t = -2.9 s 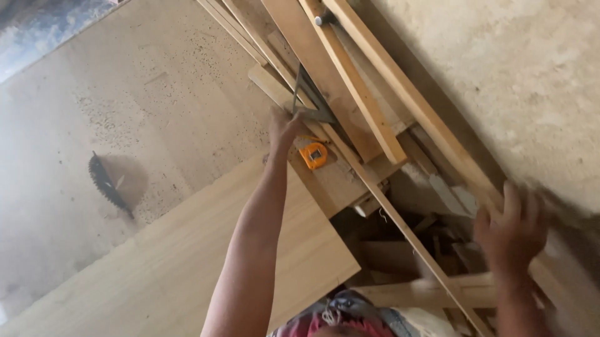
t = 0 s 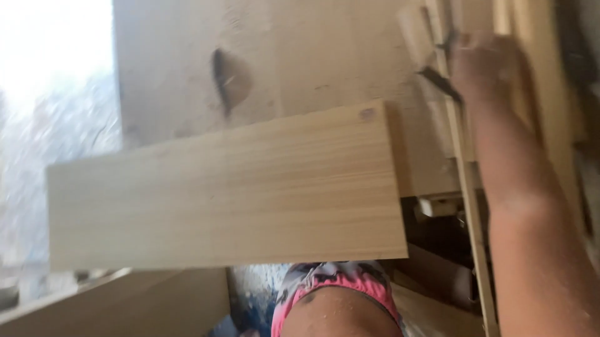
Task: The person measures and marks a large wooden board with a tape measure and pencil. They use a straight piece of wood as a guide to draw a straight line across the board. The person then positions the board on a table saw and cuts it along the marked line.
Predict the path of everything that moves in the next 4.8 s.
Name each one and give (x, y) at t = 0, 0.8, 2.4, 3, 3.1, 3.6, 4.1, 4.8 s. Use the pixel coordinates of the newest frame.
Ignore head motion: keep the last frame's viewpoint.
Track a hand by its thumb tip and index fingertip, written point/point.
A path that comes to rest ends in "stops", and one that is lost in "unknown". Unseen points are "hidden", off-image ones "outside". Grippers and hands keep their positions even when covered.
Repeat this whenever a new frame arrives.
large wooden board: (230, 192) (240, 185) (246, 197) (235, 197) (236, 195) (230, 188) (231, 184) (227, 181)
left hand: (239, 312)/(232, 308) (241, 246)/(224, 248) (224, 314)/(212, 324) (189, 273)/(146, 259) (186, 273)/(151, 247) (170, 265)/(166, 231) (172, 259)/(167, 224) (170, 255)/(166, 220)
right hand: (458, 64)/(464, 39) (391, 196)/(418, 179) (441, 220)/(444, 212) (374, 263)/(380, 264) (336, 264)/(348, 256) (300, 256)/(285, 218) (299, 246)/(285, 208) (295, 240)/(282, 204)

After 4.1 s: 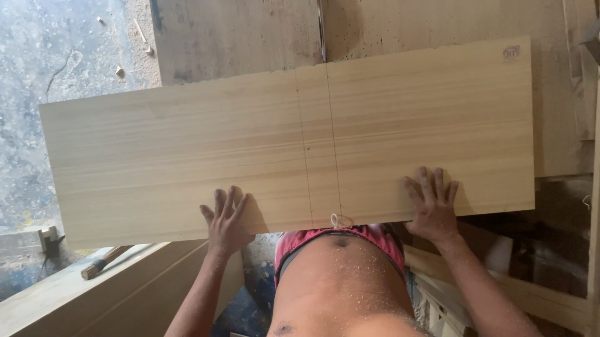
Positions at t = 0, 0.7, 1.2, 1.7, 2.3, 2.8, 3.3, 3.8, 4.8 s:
large wooden board: (295, 148) (292, 144) (292, 143) (292, 140) (292, 138) (289, 130) (288, 123) (287, 119) (286, 111)
left hand: (250, 235)/(248, 195) (249, 230)/(247, 190) (249, 230)/(247, 187) (250, 226)/(247, 185) (258, 223)/(247, 180) (258, 217)/(245, 171) (258, 211)/(245, 163) (259, 201)/(243, 158) (263, 198)/(244, 151)
right hand: (411, 221)/(404, 181) (409, 214)/(403, 175) (409, 211)/(404, 173) (407, 207)/(404, 169) (389, 210)/(397, 163) (388, 201)/(396, 154) (389, 198)/(395, 146) (385, 194)/(394, 140) (386, 187)/(393, 132)

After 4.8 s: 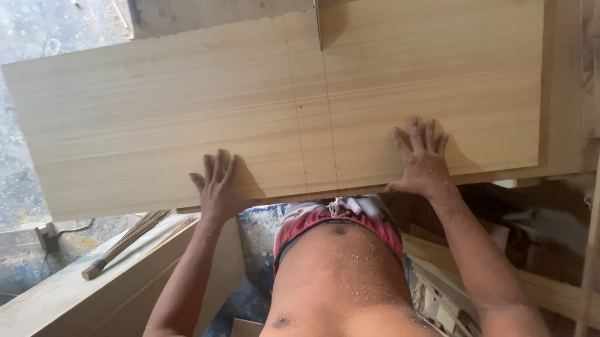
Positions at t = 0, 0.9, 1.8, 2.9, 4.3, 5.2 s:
large wooden board: (281, 106) (277, 97) (273, 76) (270, 57) (269, 38) (267, 30)
left hand: (261, 202)/(239, 155) (261, 191)/(241, 144) (259, 174)/(236, 127) (254, 160)/(234, 109) (252, 140)/(231, 88) (251, 129)/(229, 77)
right hand: (387, 189)/(394, 131) (386, 178)/(394, 122) (383, 159)/(393, 103) (381, 142)/(392, 83) (379, 125)/(391, 63) (375, 113)/(391, 52)

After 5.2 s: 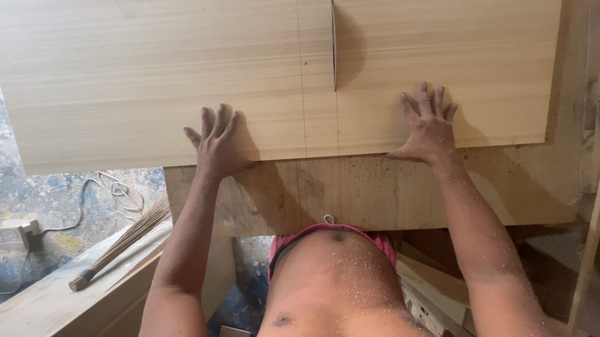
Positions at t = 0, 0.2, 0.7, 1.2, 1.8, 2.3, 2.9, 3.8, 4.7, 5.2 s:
large wooden board: (283, 69) (284, 67) (280, 62) (280, 60) (280, 53) (282, 45) (283, 35) (285, 28) (278, 14) (162, 10)
short stamped board piece: hidden hidden hidden hidden hidden hidden hidden hidden (448, 9) (467, 88)
left hand: (259, 163)/(240, 111) (260, 161)/(240, 108) (260, 157)/(240, 103) (264, 151)/(254, 108) (264, 146)/(252, 99) (258, 129)/(250, 89) (262, 119)/(249, 75) (259, 96)/(248, 64) (264, 97)/(247, 53) (261, 110)/(243, 56)
right hand: (384, 156)/(403, 98) (384, 154)/(403, 95) (385, 148)/(403, 89) (384, 149)/(402, 88) (381, 139)/(403, 78) (379, 127)/(403, 60) (380, 111)/(404, 44) (382, 97)/(404, 27) (384, 87)/(407, 16) (409, 194)/(424, 133)

